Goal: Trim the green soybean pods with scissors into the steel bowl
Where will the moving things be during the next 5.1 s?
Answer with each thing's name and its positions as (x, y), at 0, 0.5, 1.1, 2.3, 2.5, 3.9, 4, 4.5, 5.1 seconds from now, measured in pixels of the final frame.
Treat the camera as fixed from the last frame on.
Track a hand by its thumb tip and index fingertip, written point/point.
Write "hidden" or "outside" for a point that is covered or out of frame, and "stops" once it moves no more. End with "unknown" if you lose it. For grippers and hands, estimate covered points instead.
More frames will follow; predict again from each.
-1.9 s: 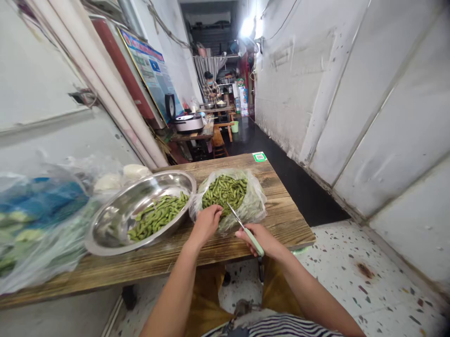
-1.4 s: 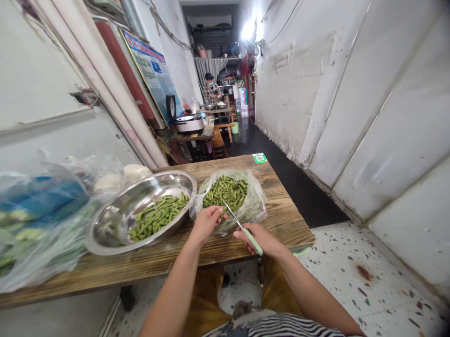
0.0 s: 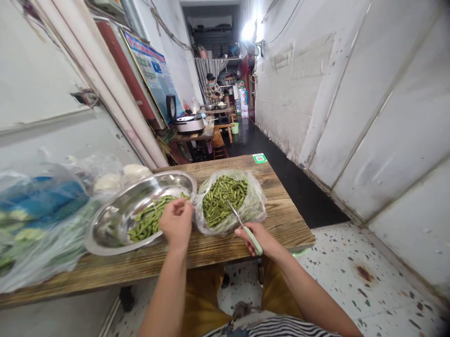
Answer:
left hand: (190, 202)/(186, 199) (215, 224)/(215, 229) (224, 213)/(224, 218) (226, 214)/(225, 220) (226, 213)/(226, 219) (222, 206)/(222, 203) (224, 209)/(223, 201) (221, 209)/(219, 203) (221, 207)/(221, 209)

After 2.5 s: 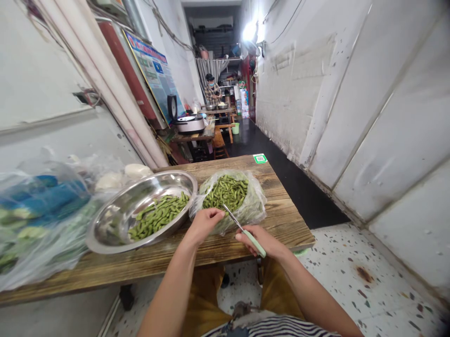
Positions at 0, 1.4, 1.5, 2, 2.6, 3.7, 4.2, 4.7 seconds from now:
left hand: (226, 213)/(226, 219) (222, 205)/(222, 202) (224, 208)/(223, 201) (221, 208)/(220, 203) (222, 207)/(222, 209) (210, 215)/(213, 214) (217, 212)/(214, 202) (226, 212)/(223, 209)

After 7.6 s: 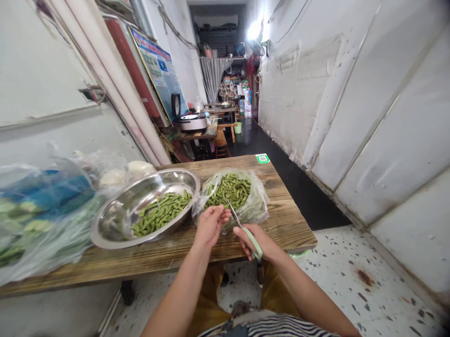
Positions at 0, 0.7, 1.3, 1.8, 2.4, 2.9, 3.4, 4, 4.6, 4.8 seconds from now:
left hand: (226, 206)/(224, 210) (221, 210)/(226, 207) (229, 212)/(230, 211) (227, 209)/(228, 208) (227, 206)/(224, 209) (179, 198)/(171, 190) (217, 211)/(216, 215) (223, 211)/(224, 211) (225, 209)/(223, 210) (221, 205)/(217, 207)

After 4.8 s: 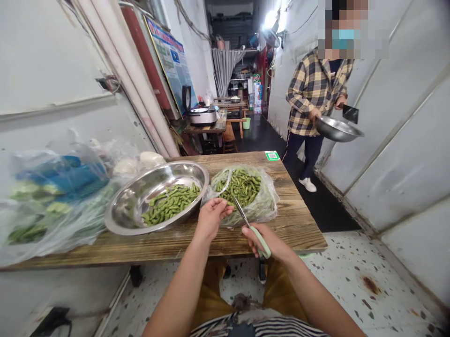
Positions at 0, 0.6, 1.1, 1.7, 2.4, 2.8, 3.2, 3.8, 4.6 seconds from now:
left hand: (229, 201)/(225, 202) (232, 203)/(227, 206) (216, 202)/(220, 196) (229, 205)/(230, 204) (236, 207)/(235, 206) (233, 201)/(231, 202) (238, 203)/(235, 206) (227, 194)/(229, 189) (235, 200)/(233, 199)
right hand: (241, 229)/(245, 238) (240, 228)/(248, 238) (243, 224)/(249, 236) (242, 227)/(247, 235) (240, 230)/(247, 236) (242, 229)/(244, 236) (241, 229)/(247, 238) (246, 220)/(250, 231) (243, 222)/(247, 230)

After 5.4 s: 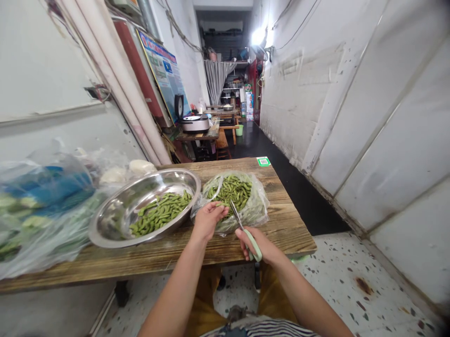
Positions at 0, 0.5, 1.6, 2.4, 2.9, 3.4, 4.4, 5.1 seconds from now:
left hand: (226, 205)/(222, 205) (227, 207)/(223, 208) (227, 201)/(225, 205) (224, 211)/(223, 208) (228, 213)/(226, 211) (223, 206)/(223, 206) (225, 211)/(229, 209) (181, 201)/(176, 194)

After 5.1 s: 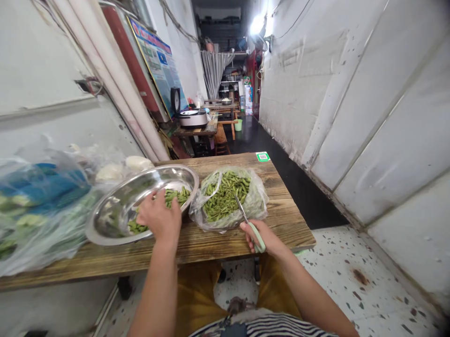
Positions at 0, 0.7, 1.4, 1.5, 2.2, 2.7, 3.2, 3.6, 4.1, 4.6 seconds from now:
green soybean pod: hidden hidden hidden hidden (225, 202) (228, 209) (225, 206) (227, 206) (174, 192) hidden
left hand: (179, 198)/(174, 191) (220, 208)/(221, 207) (222, 203)/(222, 196) (223, 204)/(223, 200) (226, 203)/(226, 200) (231, 208)/(231, 213) (227, 205)/(224, 204) (228, 206)/(225, 206) (184, 192)/(173, 190) (223, 203)/(225, 201)

